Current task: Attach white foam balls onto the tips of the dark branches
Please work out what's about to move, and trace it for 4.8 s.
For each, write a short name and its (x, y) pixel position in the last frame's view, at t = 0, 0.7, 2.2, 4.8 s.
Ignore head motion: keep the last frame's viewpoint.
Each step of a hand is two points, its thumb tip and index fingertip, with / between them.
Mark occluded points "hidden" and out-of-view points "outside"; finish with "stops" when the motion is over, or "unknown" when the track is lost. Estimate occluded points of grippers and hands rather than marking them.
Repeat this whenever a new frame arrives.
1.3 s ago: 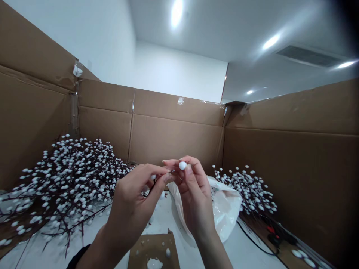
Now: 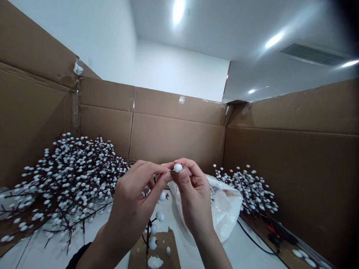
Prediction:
left hand: (166, 175)/(171, 177) (166, 175)/(172, 178) (167, 176)/(174, 177) (104, 141)/(104, 148)
right hand: (179, 166)/(174, 167) (176, 169)/(170, 168) (178, 167)/(172, 168) (246, 210)/(244, 208)

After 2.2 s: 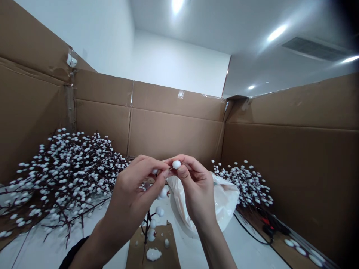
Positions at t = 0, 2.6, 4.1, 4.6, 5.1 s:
left hand: (165, 171)/(172, 172) (99, 136)/(100, 143) (71, 175)/(68, 175) (73, 158)/(68, 157) (120, 167)/(124, 168)
right hand: (176, 162)/(171, 163) (242, 204)/(240, 201) unknown

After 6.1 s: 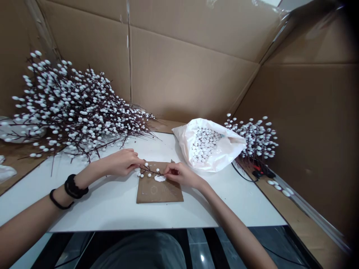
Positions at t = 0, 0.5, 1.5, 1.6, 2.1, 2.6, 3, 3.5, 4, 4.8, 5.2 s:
dark branch with white balls: (150, 170) (147, 172) (155, 163) (159, 163) (162, 169) (161, 172) (161, 173) (163, 163) (170, 167) (173, 170) (176, 168)
left hand: (137, 164)/(138, 171) (136, 167)/(137, 173) (143, 169)/(149, 161) (145, 174)/(152, 159) (147, 170)/(155, 170) (147, 172)/(150, 175) (147, 174)/(151, 177) (148, 168)/(155, 162) (152, 174)/(163, 169) (153, 179)/(166, 175) (153, 177)/(165, 171)
right hand: (165, 176)/(165, 178) (163, 177)/(163, 180) (178, 165)/(175, 169) (182, 163)/(181, 168) (186, 167)/(185, 172) (183, 169)/(182, 175) (182, 170)/(182, 175) (188, 163)/(186, 167) (197, 164)/(195, 168) (197, 166)/(195, 171) (203, 166)/(200, 170)

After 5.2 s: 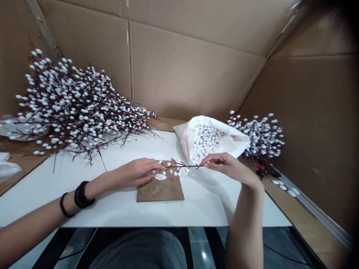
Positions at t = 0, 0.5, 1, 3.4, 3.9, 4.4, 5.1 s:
dark branch with white balls: (177, 167) (190, 172) (187, 171) outside outside outside outside
left hand: (153, 175)/(165, 169) (146, 162)/(156, 163) (145, 162)/(154, 164) (153, 39)/(150, 45) (153, 44)/(152, 48) (174, 63)/(175, 71) (178, 64)/(178, 75)
right hand: (204, 164)/(201, 168) (221, 167)/(219, 174) (217, 166)/(214, 172) unknown

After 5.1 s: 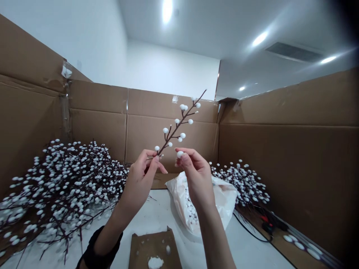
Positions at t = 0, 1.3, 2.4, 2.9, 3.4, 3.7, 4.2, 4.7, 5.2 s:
dark branch with white balls: (176, 129) (186, 135) (185, 136) (184, 135) (182, 134) (182, 135) (179, 133) (155, 154) (149, 154)
white foam ball: (180, 155) (171, 157) (168, 158) (167, 160) (166, 160) (166, 160) (168, 159) (160, 174) (152, 176)
left hand: (159, 156)/(160, 160) (159, 163)/(162, 168) (159, 162)/(161, 170) (159, 163)/(160, 170) (159, 164)/(160, 171) (158, 164)/(159, 171) (162, 161)/(163, 167) (147, 152)/(158, 155) (150, 152)/(153, 159)
right hand: (181, 153)/(175, 153) (172, 155)/(169, 158) (169, 157)/(166, 159) (167, 158)/(164, 160) (165, 158)/(162, 160) (165, 159)/(162, 161) (167, 157)/(166, 160) (160, 169)/(152, 174) (158, 169)/(146, 177)

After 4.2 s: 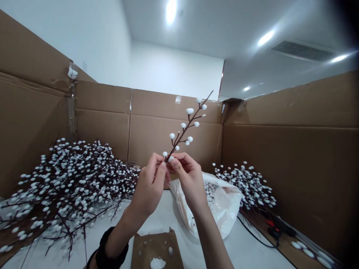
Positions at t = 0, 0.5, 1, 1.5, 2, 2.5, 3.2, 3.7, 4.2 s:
dark branch with white balls: (183, 133) (159, 154) (152, 154) (155, 153) (159, 156) (163, 155) stops
white foam ball: (171, 159) (164, 174) (156, 176) (156, 170) (157, 174) (156, 180) (158, 184) stops
white foam ball: hidden hidden hidden hidden hidden (196, 160) (181, 156) (178, 157) (176, 159)
left hand: (165, 161)/(166, 168) (150, 152)/(161, 155) (154, 152)/(156, 159) (157, 149)/(158, 158) (165, 154)/(163, 161) (166, 157)/(168, 165) (172, 163)/(171, 166) (170, 162)/(171, 162) (171, 162)/(171, 160)
right hand: (171, 157)/(169, 160) (164, 169)/(155, 174) (162, 169)/(149, 177) (195, 180)/(197, 180) (189, 183)/(191, 182) (194, 159)/(194, 159) (184, 155)/(182, 155) (180, 156)/(178, 157) (178, 157)/(174, 158)

